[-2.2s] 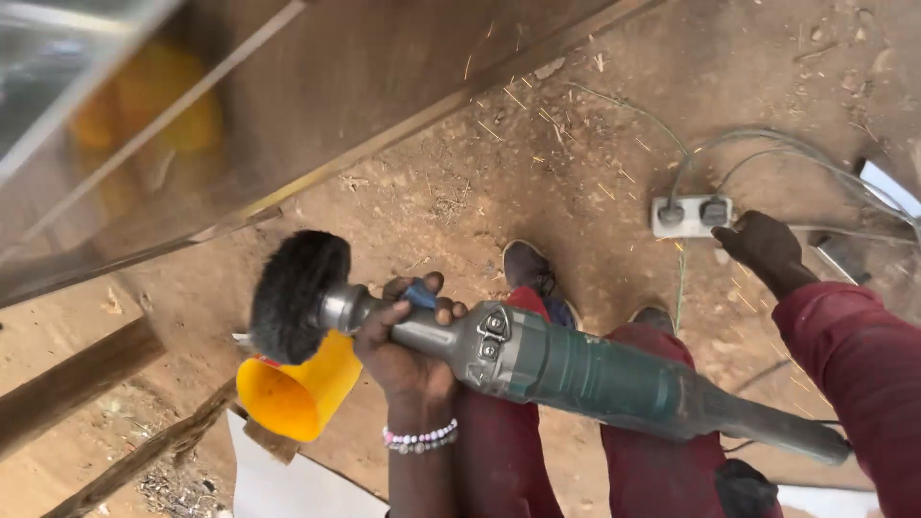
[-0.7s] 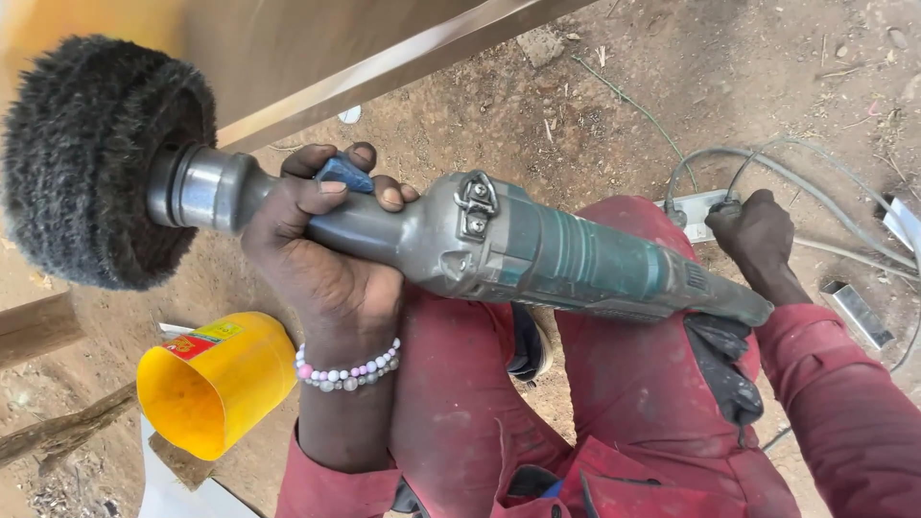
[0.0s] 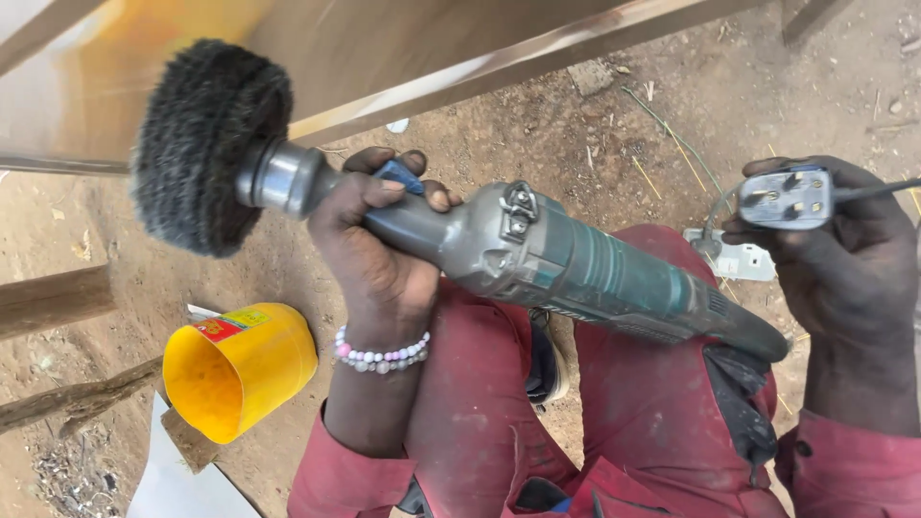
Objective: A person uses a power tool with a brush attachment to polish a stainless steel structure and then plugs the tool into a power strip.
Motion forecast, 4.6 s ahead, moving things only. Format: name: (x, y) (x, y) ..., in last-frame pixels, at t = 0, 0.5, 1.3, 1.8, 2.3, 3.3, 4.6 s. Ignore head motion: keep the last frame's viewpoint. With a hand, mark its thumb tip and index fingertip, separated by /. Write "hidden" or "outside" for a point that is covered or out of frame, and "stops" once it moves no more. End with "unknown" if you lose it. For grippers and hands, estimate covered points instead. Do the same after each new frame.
black three-pin plug: (786, 200) (718, 194) (691, 197) (693, 197) (718, 194) (740, 197) (715, 198)
left hand: (395, 195)/(383, 165) (403, 187)/(390, 159) (404, 186)/(390, 156) stops
right hand: (786, 237)/(793, 170) (706, 223)/(738, 159) (688, 218)/(706, 166) (700, 208)/(713, 165) (701, 228)/(750, 162) (779, 226)/(744, 159) (714, 216)/(743, 147)

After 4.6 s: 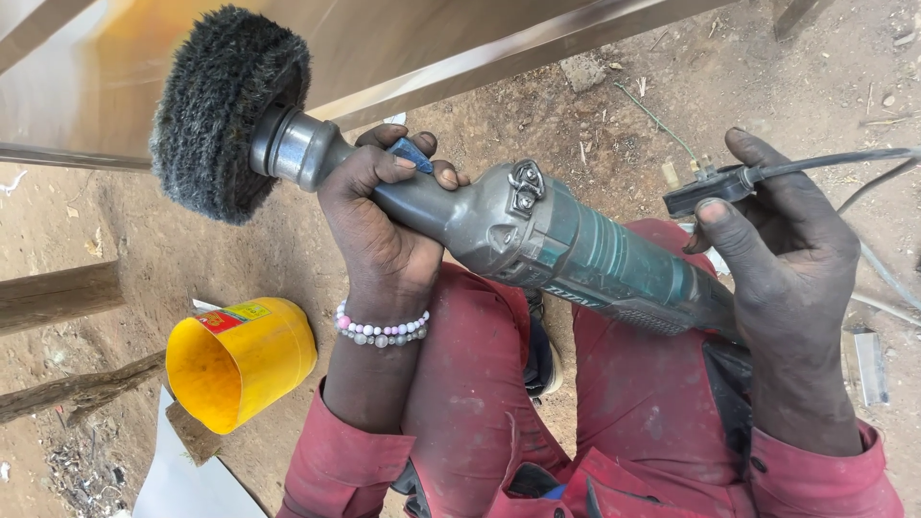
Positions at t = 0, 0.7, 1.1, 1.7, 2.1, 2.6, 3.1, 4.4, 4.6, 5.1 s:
black three-pin plug: (708, 190) (730, 194) (724, 193) (724, 188) (725, 187) (726, 190) (727, 191) (731, 190) (722, 189) (751, 182)
right hand: (706, 206)/(734, 140) (751, 207)/(737, 151) (739, 228)/(733, 144) (729, 224)/(741, 143) (734, 222)/(745, 141) (732, 224)/(744, 148) (729, 226)/(741, 148) (762, 193)/(742, 146) (737, 203)/(728, 157) (781, 204)/(773, 136)

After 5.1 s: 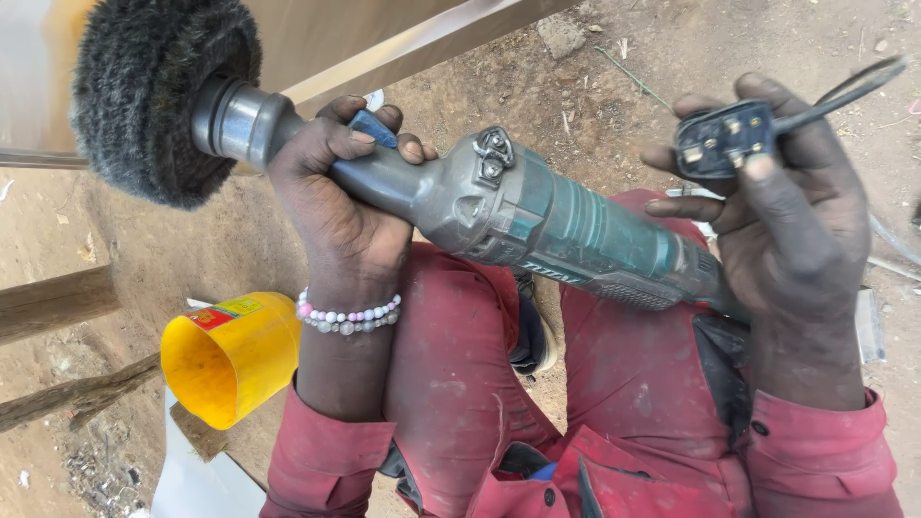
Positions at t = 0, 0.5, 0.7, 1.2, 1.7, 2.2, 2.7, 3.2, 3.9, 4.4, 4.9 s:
teal polisher with brush wheel: (482, 200) (477, 206) (484, 208) (472, 213) (489, 235) (475, 233) (470, 237) (476, 240) (473, 254) (436, 287) (439, 285)
black three-pin plug: (725, 141) (774, 214) (784, 229) (747, 217) (728, 213) (736, 215) (736, 229) (737, 235) (724, 238) stops
blue polishing compound piece: (373, 128) (371, 141) (375, 140) (363, 153) (379, 179) (361, 184) (356, 193) (364, 191) (323, 179) (302, 194) (327, 188)
white power strip: (696, 206) (696, 206) (696, 206) (696, 206) (715, 225) (710, 223) (711, 232) (719, 233) (708, 237) stops
left hand: (363, 146)/(355, 118) (361, 154)/(353, 125) (366, 154)/(357, 125) (353, 167)/(347, 139) (373, 198)/(362, 170) (356, 206)/(344, 180) (350, 207)/(337, 182) (356, 206)/(346, 183) (313, 218)/(309, 172) (276, 228)/(282, 192) (296, 219)/(305, 183)
right hand: (757, 163)/(749, 91) (842, 223)/(893, 181) (761, 225)/(799, 199) (744, 214)/(752, 207) (730, 205)/(744, 209) (736, 212)/(750, 209) (731, 230)/(754, 218) (733, 240)/(751, 258) (677, 357)/(668, 299) (662, 407)/(654, 348) (733, 220)/(741, 242)

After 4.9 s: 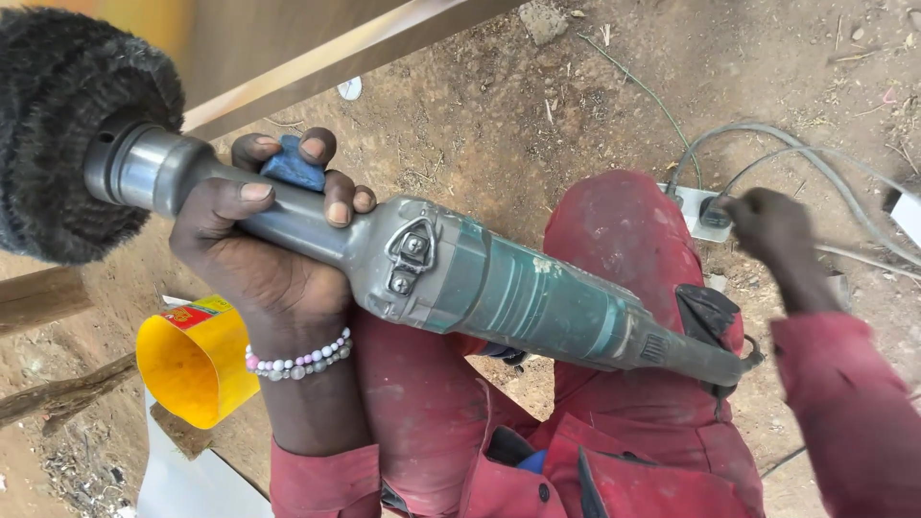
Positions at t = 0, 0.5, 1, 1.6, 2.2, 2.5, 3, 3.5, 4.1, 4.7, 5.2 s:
teal polisher with brush wheel: (420, 268) (419, 259) (431, 253) (427, 249) (426, 274) (425, 263) (428, 267) (443, 256) (456, 270) (458, 252) (459, 248)
black three-pin plug: (715, 213) (711, 208) (717, 211) (719, 203) (709, 213) (709, 213) (709, 213) (709, 213) (736, 214) (725, 196) (735, 174)
blue polishing compound piece: (295, 164) (297, 167) (314, 162) (309, 159) (279, 162) (268, 155) (284, 159) (323, 153) (341, 177) (346, 158) (342, 158)
white power strip: (695, 211) (687, 206) (691, 210) (691, 198) (690, 207) (690, 207) (690, 207) (690, 207) (706, 220) (700, 195) (693, 182)
left hand: (261, 198)/(270, 158) (269, 199)/(272, 165) (285, 189)/(287, 157) (286, 192)/(289, 157) (246, 204)/(258, 159) (239, 197)/(249, 152) (252, 198)/(261, 151) (297, 180)/(305, 145) (311, 195)/(318, 161) (320, 183)/(326, 153) (322, 185)/(329, 156)
right hand: (720, 199)/(728, 222) (711, 199)/(732, 208) (714, 205)/(738, 216) (726, 190)/(736, 208) (652, 370)/(621, 273) (630, 377)/(622, 320) (627, 376)/(639, 350) (719, 214)/(727, 243) (710, 206)/(740, 216) (701, 197)/(716, 200) (732, 194)/(728, 177)

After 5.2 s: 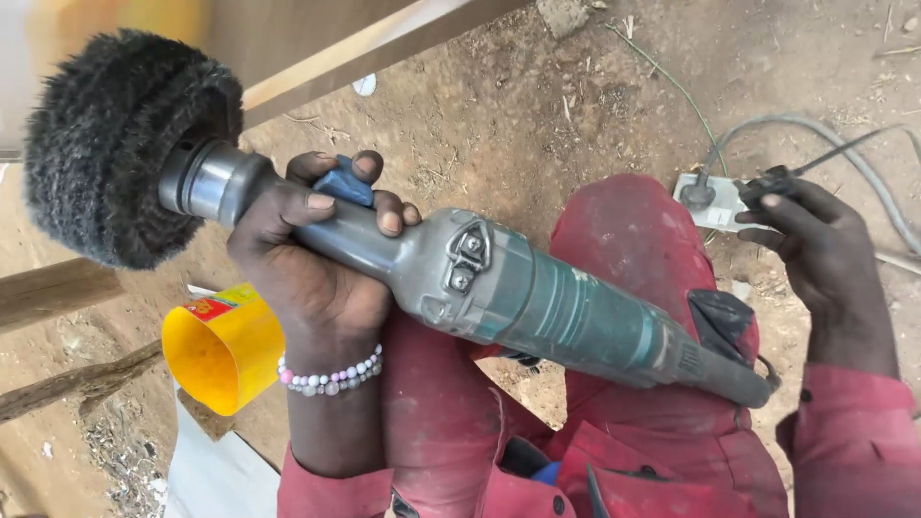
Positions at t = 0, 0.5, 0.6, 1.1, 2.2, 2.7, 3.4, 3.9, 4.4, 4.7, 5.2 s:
black three-pin plug: (767, 190) (785, 206) (783, 210) (768, 227) (763, 230) (780, 233) (824, 175) (809, 179) (823, 182) (833, 182) (822, 177)
right hand: (764, 209)/(760, 189) (798, 243)/(769, 186) (798, 247)/(764, 189) (782, 263)/(742, 203) (772, 268)/(735, 205) (804, 270)/(741, 201) (852, 210)/(775, 172) (815, 222)/(775, 182) (856, 216)/(778, 181) (867, 219)/(784, 180) (835, 209)/(809, 173)

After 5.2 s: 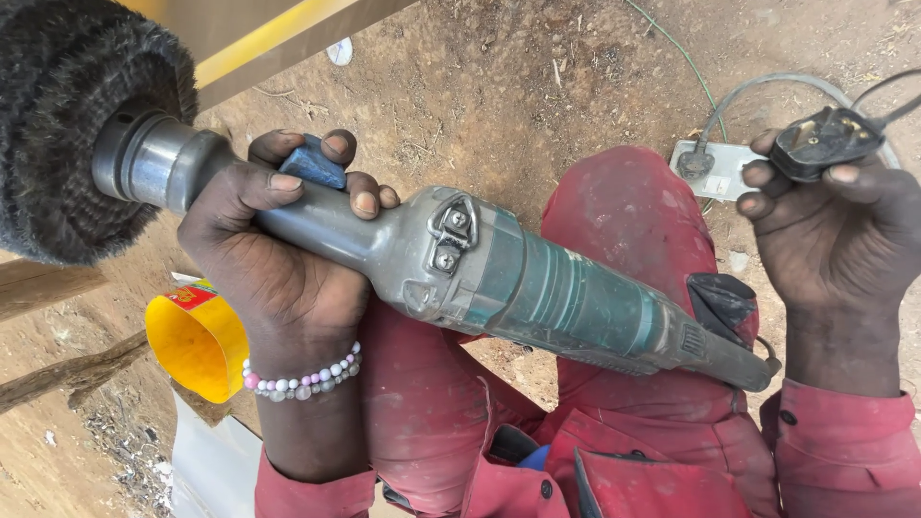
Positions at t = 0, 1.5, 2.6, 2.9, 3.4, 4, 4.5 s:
teal polisher with brush wheel: (443, 259) (492, 245) (500, 233) stops
black three-pin plug: (823, 144) (677, 175) (712, 154) (707, 167) (706, 165) (723, 161) (718, 153)
blue polishing compound piece: (312, 164) (366, 138) (369, 132) stops
left hand: (287, 194)/(293, 162) (352, 157)/(348, 122) (357, 148)/(356, 112) stops
right hand: (834, 177)/(807, 138) (699, 189)/(690, 126) (744, 139)/(742, 122) (748, 144)/(739, 140) (770, 142)/(711, 172) (766, 144)/(744, 139) (742, 150)/(748, 127)

